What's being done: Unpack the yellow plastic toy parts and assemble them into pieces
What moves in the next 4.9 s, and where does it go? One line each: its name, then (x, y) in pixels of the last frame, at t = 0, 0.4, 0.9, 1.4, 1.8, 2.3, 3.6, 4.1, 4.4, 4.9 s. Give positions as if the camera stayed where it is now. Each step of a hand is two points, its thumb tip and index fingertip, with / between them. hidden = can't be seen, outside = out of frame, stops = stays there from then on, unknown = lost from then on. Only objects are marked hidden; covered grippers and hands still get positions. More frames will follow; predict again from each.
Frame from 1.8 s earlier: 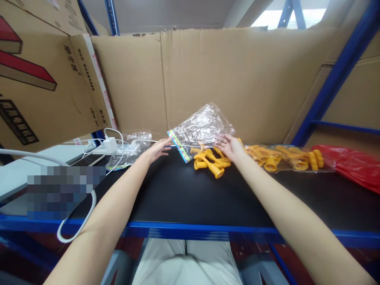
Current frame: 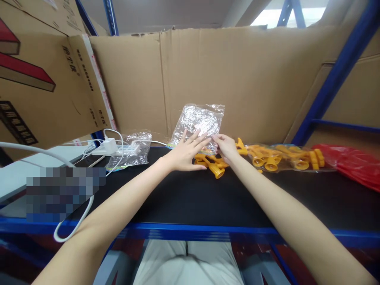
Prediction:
clear plastic bag with colorful header: (197, 128) (157, 125) (136, 143) (134, 151) (137, 148) (131, 145) (133, 149) stops
clear plastic bag with colorful header: (265, 158) (265, 158) (265, 158) (265, 158) (265, 158) (265, 158) (268, 155) (268, 155) (268, 155) (245, 140)
left hand: (201, 159)/(210, 139) (156, 147)/(168, 134) (138, 159)/(147, 151) (134, 173)/(136, 168) (146, 171)/(155, 158) (141, 166)/(150, 156) (189, 158)/(194, 150) (182, 159)/(187, 151) stops
right hand: (210, 135)/(213, 138) (209, 137)/(213, 139) (209, 141)/(210, 141) (208, 142)/(209, 142) (207, 142)/(209, 142) (210, 141)/(210, 141) (252, 159)/(262, 152) (247, 151)/(253, 156) (257, 153)/(258, 156) (246, 135)/(248, 136)

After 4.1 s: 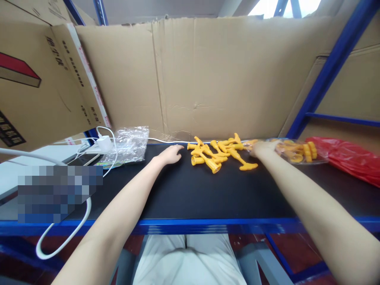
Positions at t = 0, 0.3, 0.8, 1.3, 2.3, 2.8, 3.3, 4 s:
clear plastic bag with colorful header: (263, 149) (263, 149) (241, 134) (190, 143) (202, 139) (208, 134) (211, 121) (193, 95)
left hand: (179, 155)/(184, 147) (176, 154)/(181, 147) (179, 154)/(184, 147) (187, 145)/(187, 137) (190, 130)/(187, 133) (196, 120)/(199, 119) (199, 116)/(201, 113) (147, 86)/(170, 94)
right hand: (244, 146)/(249, 150) (253, 147)/(254, 150) (242, 129)/(244, 131) (201, 141)/(194, 137) (211, 134)/(207, 125) (217, 114)/(217, 116) (219, 95)/(218, 102) (202, 67)/(204, 79)

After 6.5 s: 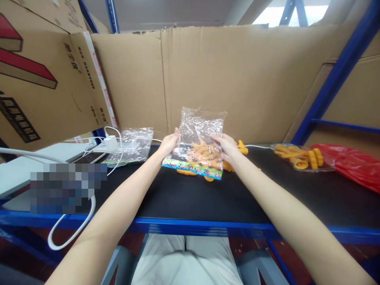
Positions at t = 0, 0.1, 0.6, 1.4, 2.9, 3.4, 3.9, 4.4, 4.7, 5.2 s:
clear plastic bag with colorful header: (197, 145) (196, 144) (199, 150) (191, 146) (197, 134) (198, 151) (194, 148) (190, 139) (187, 135) (189, 135)
left hand: (181, 128)/(178, 141) (179, 127)/(178, 140) (188, 136)/(185, 139) (176, 129)/(176, 140) (177, 144)/(178, 149) (165, 128)/(179, 142) (180, 139)/(179, 140) (175, 136)/(178, 139) (170, 135)/(176, 137) (166, 136)/(171, 137)
right hand: (210, 136)/(219, 138) (212, 135)/(220, 137) (212, 134)/(215, 136) (206, 137)/(211, 142) (220, 137)/(217, 136) (227, 135)/(228, 138) (216, 131)/(213, 138) (212, 136)/(212, 139) (205, 137)/(203, 145) (206, 145)/(212, 147)

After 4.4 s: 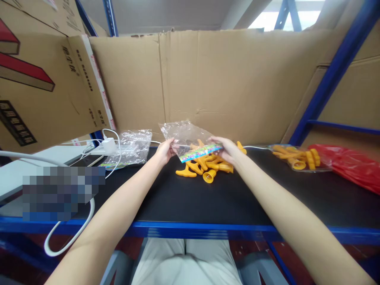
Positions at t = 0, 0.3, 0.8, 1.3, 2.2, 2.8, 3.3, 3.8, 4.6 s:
clear plastic bag with colorful header: (189, 141) (185, 137) (188, 137) (189, 139) (197, 157) (194, 143) (202, 128) (142, 136) (134, 145)
left hand: (173, 138)/(177, 141) (169, 137)/(175, 139) (165, 138)/(170, 139) (162, 138)/(170, 141) (175, 137)/(173, 143) (174, 139)/(173, 140) (188, 151)/(204, 139) (140, 152)/(150, 144) (140, 165)/(139, 158)
right hand: (210, 137)/(211, 140) (204, 139)/(202, 147) (205, 147)/(211, 148) (199, 157)/(208, 158) (208, 145)/(207, 146) (211, 142)/(210, 143) (218, 134)/(216, 135) (215, 139)/(213, 139) (212, 142)/(211, 142)

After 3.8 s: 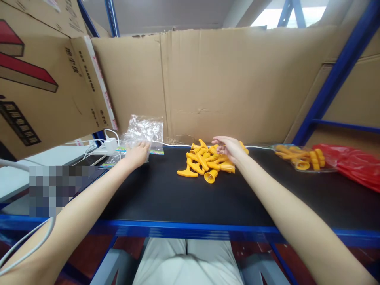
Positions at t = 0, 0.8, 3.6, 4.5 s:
clear plastic bag with colorful header: (143, 136) (136, 145) stops
clear plastic bag with colorful header: (301, 158) (301, 158) (277, 156) (275, 151)
left hand: (142, 152)/(151, 144) (142, 165)/(140, 157) unknown
right hand: (217, 139)/(215, 138) (213, 142)/(212, 142) (268, 159)/(272, 154) (273, 150)/(274, 145)

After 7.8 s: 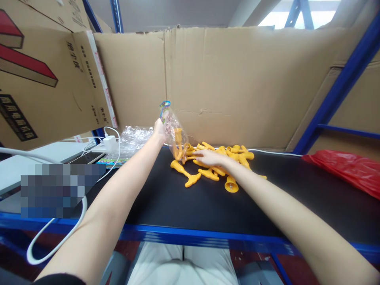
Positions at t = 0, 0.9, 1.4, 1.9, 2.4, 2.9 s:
clear plastic bag with colorful header: hidden (163, 124) (177, 117) (200, 150) (195, 152) (197, 137)
right hand: (198, 158)/(191, 153) (183, 170)/(185, 171) (196, 153)/(193, 155) (229, 129)/(215, 138) (221, 139)/(221, 143) (217, 146)/(217, 145)

